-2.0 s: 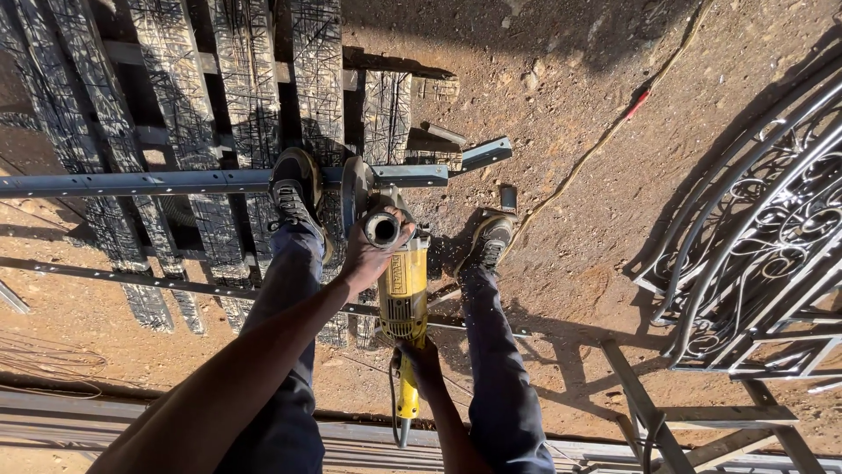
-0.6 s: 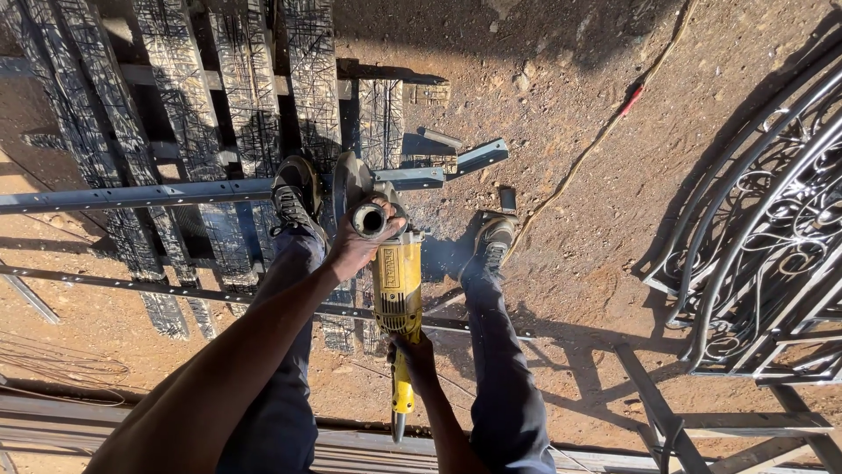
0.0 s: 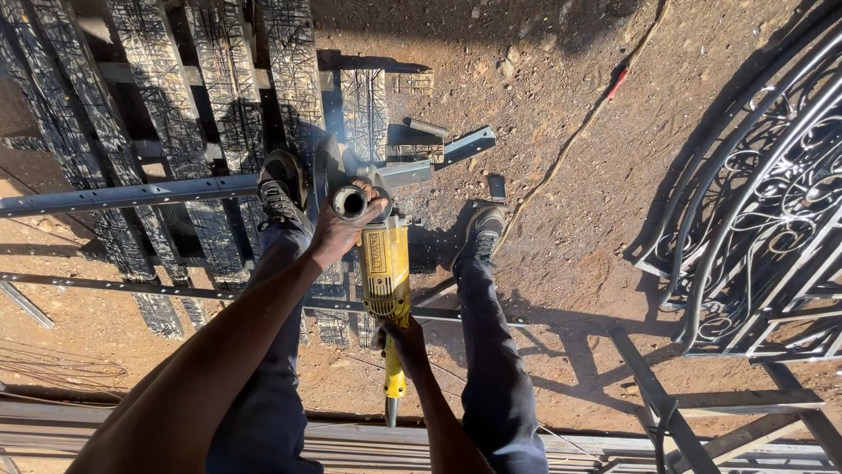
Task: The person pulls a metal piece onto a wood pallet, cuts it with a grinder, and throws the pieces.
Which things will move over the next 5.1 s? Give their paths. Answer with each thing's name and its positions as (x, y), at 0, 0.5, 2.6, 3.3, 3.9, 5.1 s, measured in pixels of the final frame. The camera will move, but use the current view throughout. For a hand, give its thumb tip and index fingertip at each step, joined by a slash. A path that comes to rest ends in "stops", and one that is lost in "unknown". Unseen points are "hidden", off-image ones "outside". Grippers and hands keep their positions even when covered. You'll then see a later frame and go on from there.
yellow angle grinder: (383, 255) (384, 299) (298, 247) (176, 296) (123, 341) (250, 278)
long perforated blue-grey metal bar: (191, 190) (191, 190) (191, 190) (116, 214) (205, 201) (262, 186)
short blue-grey metal offcut: (468, 145) (468, 145) (549, 147) hidden hidden hidden
left hand: (389, 202)/(368, 203) (386, 288)/(373, 287) (301, 299)/(275, 316) (201, 321)/(181, 344) (164, 361)/(152, 379) (220, 204)/(189, 197)
right hand: (376, 319)/(385, 318) (383, 374)/(379, 358) (554, 144)/(544, 149) (347, 198)/(339, 162) (480, 194)/(476, 188) (292, 342)/(317, 336)

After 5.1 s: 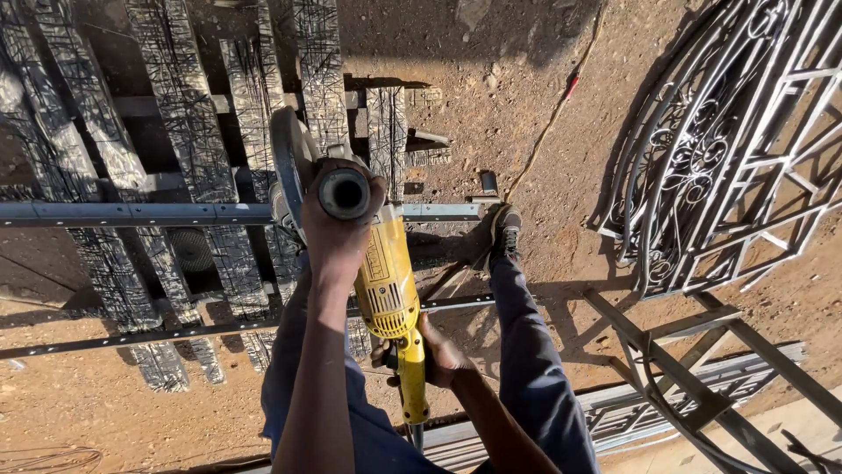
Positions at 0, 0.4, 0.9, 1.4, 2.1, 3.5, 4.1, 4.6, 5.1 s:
yellow angle grinder: (378, 257) (452, 277) (461, 297) (455, 299) (463, 294) (457, 294) (453, 296) (455, 288) (456, 287)
left hand: (385, 186)/(366, 182) (464, 232)/(452, 223) (469, 262)/(444, 248) (466, 264)/(435, 252) (483, 254)/(460, 249) (469, 261)/(445, 248) (461, 270)/(431, 252) (464, 258)/(452, 256) (471, 253)/(461, 252)
right hand: (411, 309)/(400, 317) (466, 351)/(431, 357) (459, 367)/(456, 367) (453, 366)/(451, 368) (453, 365)/(450, 367) (453, 359)/(451, 358) (453, 358)/(452, 357) (449, 349)/(449, 349) (444, 349)/(445, 349)

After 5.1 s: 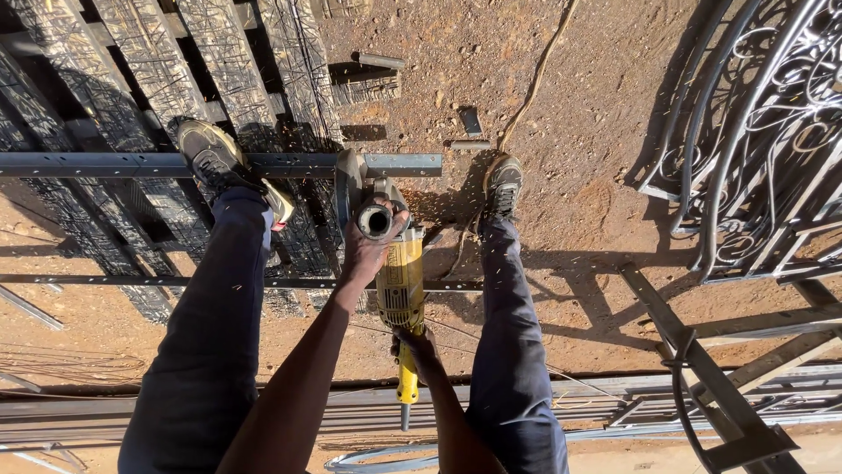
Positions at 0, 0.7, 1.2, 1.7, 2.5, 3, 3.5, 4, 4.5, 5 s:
yellow angle grinder: (397, 259) (398, 259) (395, 255) (390, 250) (397, 259) (280, 247) (195, 246) (311, 240) (378, 258) (378, 254)
long perforated blue-grey metal bar: (250, 165) (250, 165) (250, 165) (250, 165) (250, 165) (250, 165) (124, 170) (233, 147) stops
left hand: (399, 221)/(385, 219) (407, 220)/(390, 219) (401, 216)/(386, 215) (401, 208)/(384, 208) (395, 226)/(379, 226) (276, 250)/(250, 271) (219, 276)/(193, 297) (256, 224)/(230, 247) (372, 216)/(342, 197) (388, 214)/(374, 193)
right hand: (390, 328)/(395, 326) (388, 322)/(392, 321) (389, 321)/(390, 319) (376, 318)/(383, 316) (382, 326)/(387, 323) (400, 265)/(369, 283) (364, 166)/(356, 175) (390, 286)/(372, 292) (369, 340)/(372, 338) (368, 337)/(371, 334)

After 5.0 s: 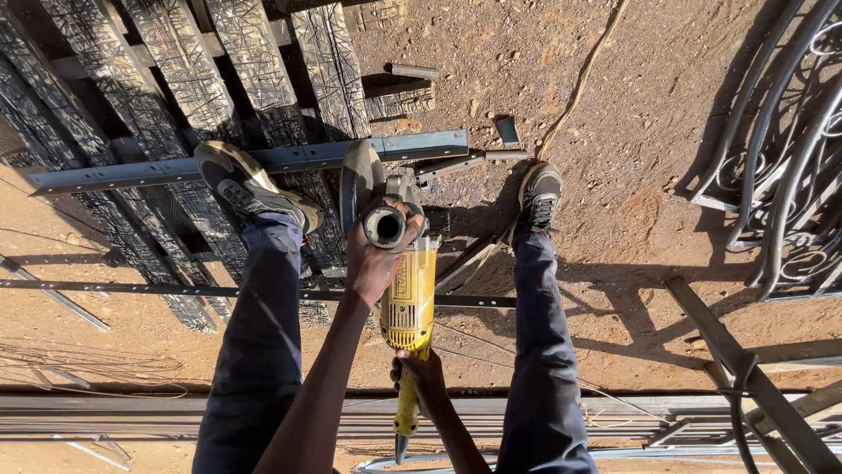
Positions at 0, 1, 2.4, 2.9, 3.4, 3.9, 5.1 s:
yellow angle grinder: (407, 270) (414, 267) (423, 255) (423, 247) (422, 252) (416, 244) (412, 245)
left hand: (417, 231)/(402, 209) (428, 223)/(399, 203) (437, 216)/(397, 193) (436, 212)/(399, 190) (426, 219)/(411, 213) (412, 205)/(398, 203) (410, 196)/(396, 193)
right hand: (396, 355)/(399, 352) (406, 349)/(406, 349) (417, 329)/(418, 328) (420, 324)/(421, 325) (419, 329)/(423, 330) (414, 315)/(419, 316) (407, 315)/(413, 315)

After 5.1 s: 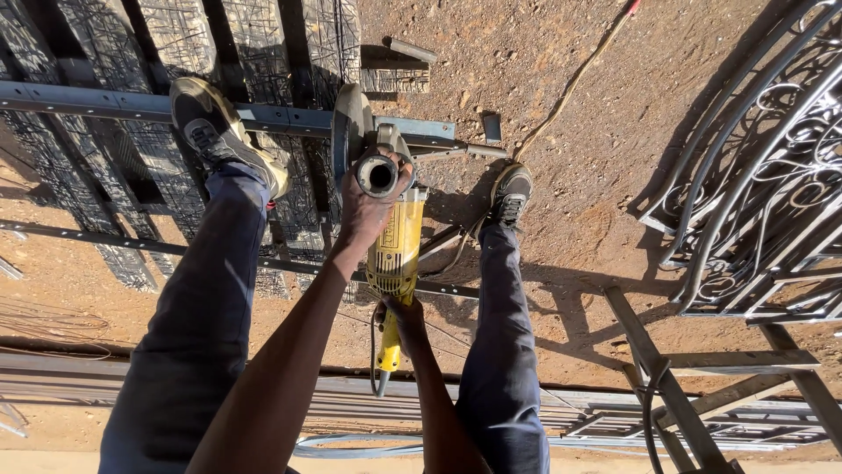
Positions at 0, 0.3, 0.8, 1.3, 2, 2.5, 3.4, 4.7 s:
yellow angle grinder: (396, 226) (394, 218) (376, 271) (204, 225) (320, 234) (387, 265) (392, 259) (396, 250)
long perforated blue-grey metal bar: (243, 116) (243, 116) (243, 116) (113, 129) (260, 120) stops
left hand: (405, 177)/(392, 172) (409, 165)/(397, 159) (329, 243)/(352, 241) (241, 257)/(217, 287) (287, 221)/(251, 235) (401, 221)/(377, 201) (418, 214)/(403, 194) (418, 210)/(392, 183)
right hand: (378, 296)/(384, 296) (376, 289)/(382, 290) (367, 355)/(361, 336) (352, 143)/(360, 157) (366, 274)/(349, 297) (361, 342)/(364, 339) (368, 336)/(370, 337) (376, 324)/(377, 325)

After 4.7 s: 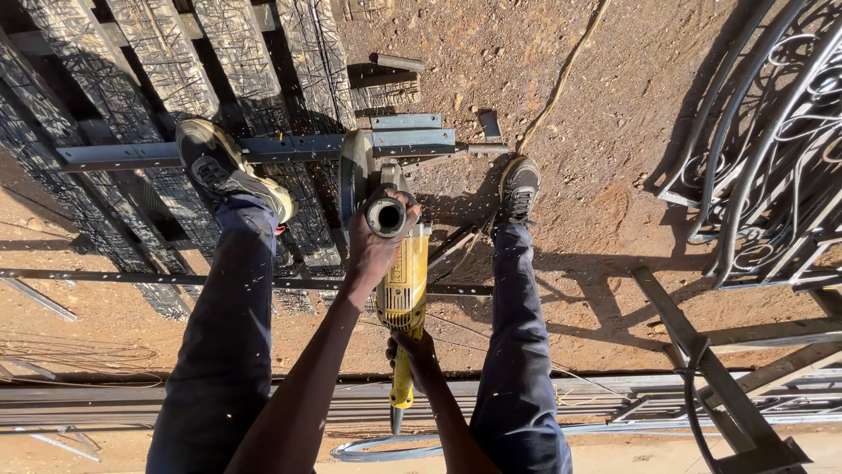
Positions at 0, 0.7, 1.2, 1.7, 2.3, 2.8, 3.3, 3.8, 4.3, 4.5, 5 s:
yellow angle grinder: (401, 259) (402, 260) (403, 257) (400, 239) (402, 252) (405, 250) (401, 250) (399, 246) (403, 260) (373, 286) (203, 263)
long perforated blue-grey metal bar: (259, 149) (259, 149) (259, 149) (259, 149) (259, 149) (259, 149) (259, 149) (259, 149) (259, 149) (259, 149) (164, 165)
left hand: (416, 219)/(388, 195) (409, 217)/(395, 213) (406, 218)/(394, 213) (410, 187)/(393, 179) (415, 210)/(402, 206) (410, 204)/(395, 199) (402, 203)/(383, 198) (406, 194)/(386, 187) (411, 223)/(390, 206) (373, 284)/(357, 295) (250, 299)/(231, 321)
right hand: (391, 334)/(393, 334) (391, 330)/(397, 329) (392, 328)/(398, 327) (392, 309)/(399, 309) (394, 319)/(400, 320) (393, 315)/(399, 316) (391, 321)/(397, 321) (389, 315)/(396, 314) (390, 335)/(389, 329) (382, 370)/(374, 348) (358, 154)/(357, 171)

